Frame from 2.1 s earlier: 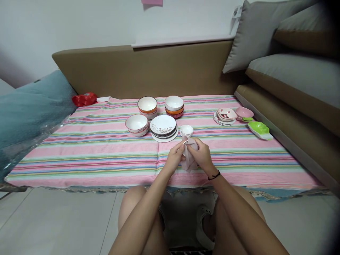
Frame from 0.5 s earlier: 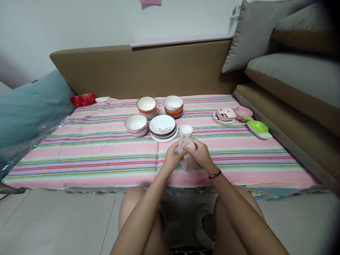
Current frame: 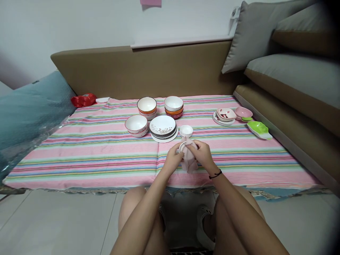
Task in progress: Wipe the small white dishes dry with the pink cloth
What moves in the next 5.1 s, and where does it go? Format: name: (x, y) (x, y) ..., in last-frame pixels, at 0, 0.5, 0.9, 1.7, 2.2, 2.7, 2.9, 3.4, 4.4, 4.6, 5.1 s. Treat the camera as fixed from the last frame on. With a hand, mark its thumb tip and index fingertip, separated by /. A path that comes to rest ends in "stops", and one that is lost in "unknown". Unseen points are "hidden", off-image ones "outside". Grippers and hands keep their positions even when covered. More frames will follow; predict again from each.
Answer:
pink cloth: (190, 156) (189, 157) (189, 156) (189, 157) (189, 158) (187, 156) (187, 156) (189, 157) (197, 152) (195, 156) (195, 156)
left hand: (183, 154)/(187, 144) (186, 148)/(188, 146) (184, 144)/(187, 146) (185, 144)/(185, 139) (187, 146)/(189, 144) (182, 142)/(182, 138) (183, 143)/(183, 138) (187, 148)/(190, 150) (178, 140)/(181, 138) (178, 140)/(182, 137) (186, 142)/(186, 141)
right hand: (187, 145)/(190, 149) (187, 145)/(190, 149) (184, 148)/(187, 144) (187, 146)/(190, 146) (188, 143)/(191, 147) (187, 145)/(191, 148) (188, 144)/(193, 149) (192, 147)/(187, 149) (206, 142)/(205, 136) (226, 142)/(228, 137) (195, 144)/(195, 150)

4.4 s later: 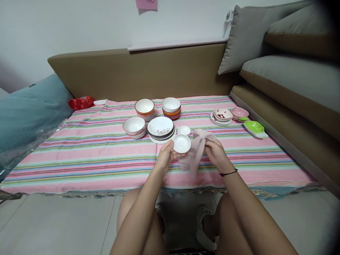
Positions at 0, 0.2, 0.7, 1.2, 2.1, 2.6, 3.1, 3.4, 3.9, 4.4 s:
small white dish: (182, 144) (182, 144) (187, 145) (187, 143) (212, 119) (220, 112) (221, 112) (222, 112) stops
left hand: (175, 141)/(179, 139) (176, 141)/(179, 138) (184, 143)/(184, 142) (179, 141)/(181, 140) (181, 179)/(174, 152) (179, 173)/(175, 153) (180, 174)/(176, 153) (180, 172)/(176, 153) (184, 178)/(176, 150) (185, 162)/(177, 151)
right hand: (203, 143)/(202, 137) (223, 142)/(225, 137) (192, 145)/(193, 151) (193, 143)/(195, 151) unknown

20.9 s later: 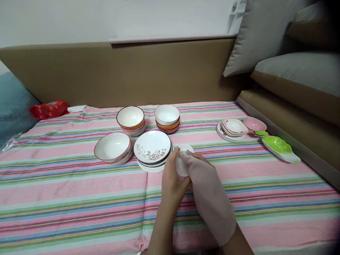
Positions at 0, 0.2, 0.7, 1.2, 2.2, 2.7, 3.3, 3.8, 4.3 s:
pink cloth: (210, 195) (210, 195) (205, 193) (203, 195) (206, 194) (201, 195) (201, 193) stops
small white dish: (183, 164) (185, 164) (181, 159) (187, 159) (194, 161) (186, 163) (190, 162) (193, 159) (195, 157)
left hand: (191, 171)/(178, 149) (188, 171)/(184, 150) (184, 169)/(185, 169) (192, 173)/(193, 175) (193, 160)/(190, 155) (192, 163)/(185, 153) (196, 169)/(187, 153) (185, 159)/(179, 153) (190, 162)/(190, 157)
right hand: (191, 163)/(185, 155) (190, 163)/(187, 152) (197, 160)/(194, 155) (196, 161)/(191, 152) (205, 157)/(204, 151) (195, 161)/(193, 156) (198, 160)/(196, 156) (201, 159)/(199, 155) (203, 157)/(202, 155)

